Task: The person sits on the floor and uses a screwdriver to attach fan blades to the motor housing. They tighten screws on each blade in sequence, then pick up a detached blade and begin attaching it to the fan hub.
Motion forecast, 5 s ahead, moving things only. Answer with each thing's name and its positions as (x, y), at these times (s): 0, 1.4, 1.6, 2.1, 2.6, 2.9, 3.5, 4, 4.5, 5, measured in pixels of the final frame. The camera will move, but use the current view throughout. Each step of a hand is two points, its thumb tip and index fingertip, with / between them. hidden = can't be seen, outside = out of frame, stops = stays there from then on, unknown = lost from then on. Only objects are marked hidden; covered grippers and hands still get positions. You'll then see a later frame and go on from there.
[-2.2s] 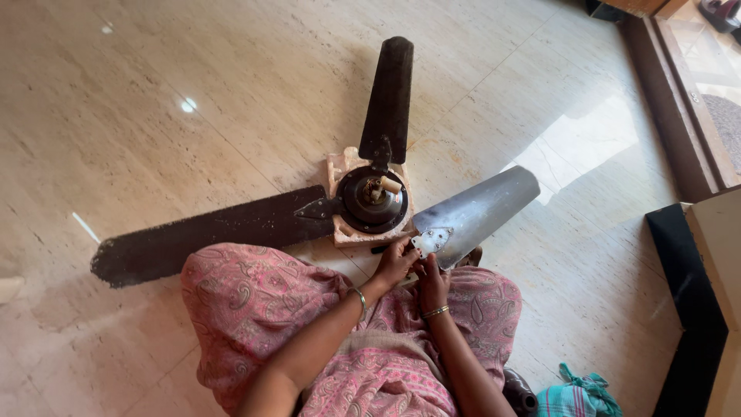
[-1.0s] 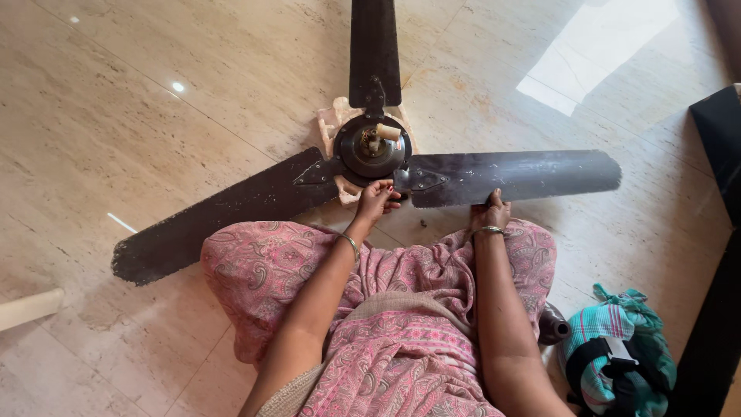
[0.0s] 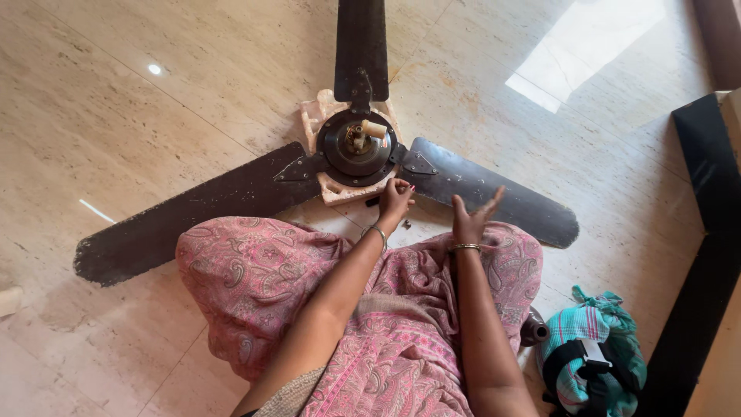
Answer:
dark brown fan blade with metal bracket: (491, 193) (481, 222) (488, 220) (500, 215) (505, 210) (497, 219) (493, 220) (499, 219) (522, 193) (520, 245)
left hand: (416, 184)/(408, 183) (411, 224)/(410, 204) (405, 224)/(406, 199) (400, 214)/(401, 183) (406, 208)/(403, 183) (406, 208)/(404, 181) (405, 202)/(406, 175) (407, 188)/(406, 170) (416, 176)/(417, 157) (405, 198)/(410, 176)
right hand: (455, 193)/(503, 190) (440, 237)/(433, 178) (445, 236)/(435, 179) (450, 236)/(435, 179) (454, 235)/(437, 177) (445, 238)/(437, 180) (415, 226)/(416, 227) (418, 241)/(423, 218) (451, 207)/(444, 187) (437, 256)/(427, 221)

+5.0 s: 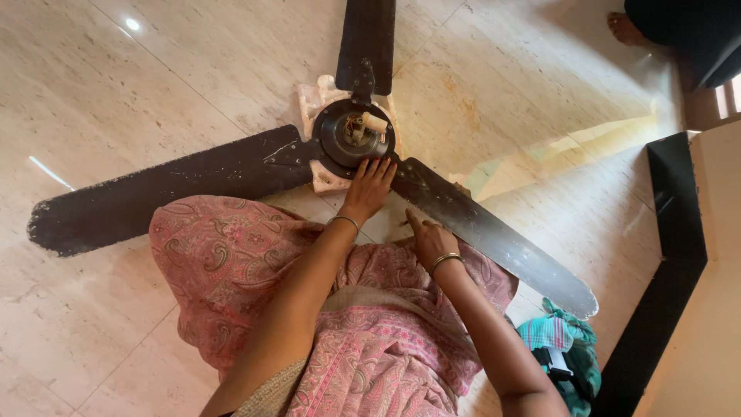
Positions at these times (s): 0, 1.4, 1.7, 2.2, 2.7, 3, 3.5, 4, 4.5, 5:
dark brown fan blade with metal bracket: (493, 235) (507, 228) (509, 227) (506, 228) stops
small dark screw: hidden (401, 218) (401, 218) (401, 218) (401, 218) (401, 218) (401, 218) (405, 214) (409, 210) (414, 205)
left hand: (386, 184)/(392, 163) (389, 190)/(387, 174) (390, 191)/(386, 184) (388, 193)/(389, 169) stops
right hand: (415, 243)/(407, 208) (394, 152)/(393, 150) (393, 152)/(390, 150) (392, 152)/(391, 152) (392, 153)/(392, 152) (392, 153)/(394, 151) (409, 191)/(408, 190) (400, 222)/(400, 205) (391, 228)/(392, 226) (412, 210)/(412, 205)

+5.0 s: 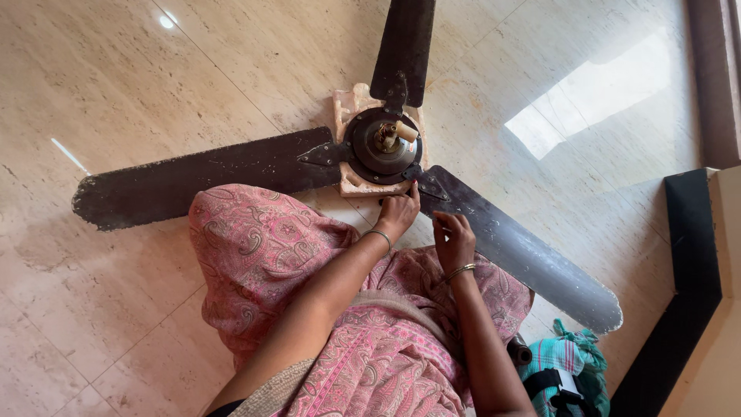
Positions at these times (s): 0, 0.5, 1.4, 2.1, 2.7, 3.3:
small dark screw: (438, 215) (412, 172) stops
left hand: (407, 200)/(414, 178) (409, 206)/(410, 188) (406, 238)/(417, 207) stops
right hand: (436, 220)/(436, 214) (415, 172)/(414, 169) (411, 174)/(415, 171) (409, 177)/(415, 175) stops

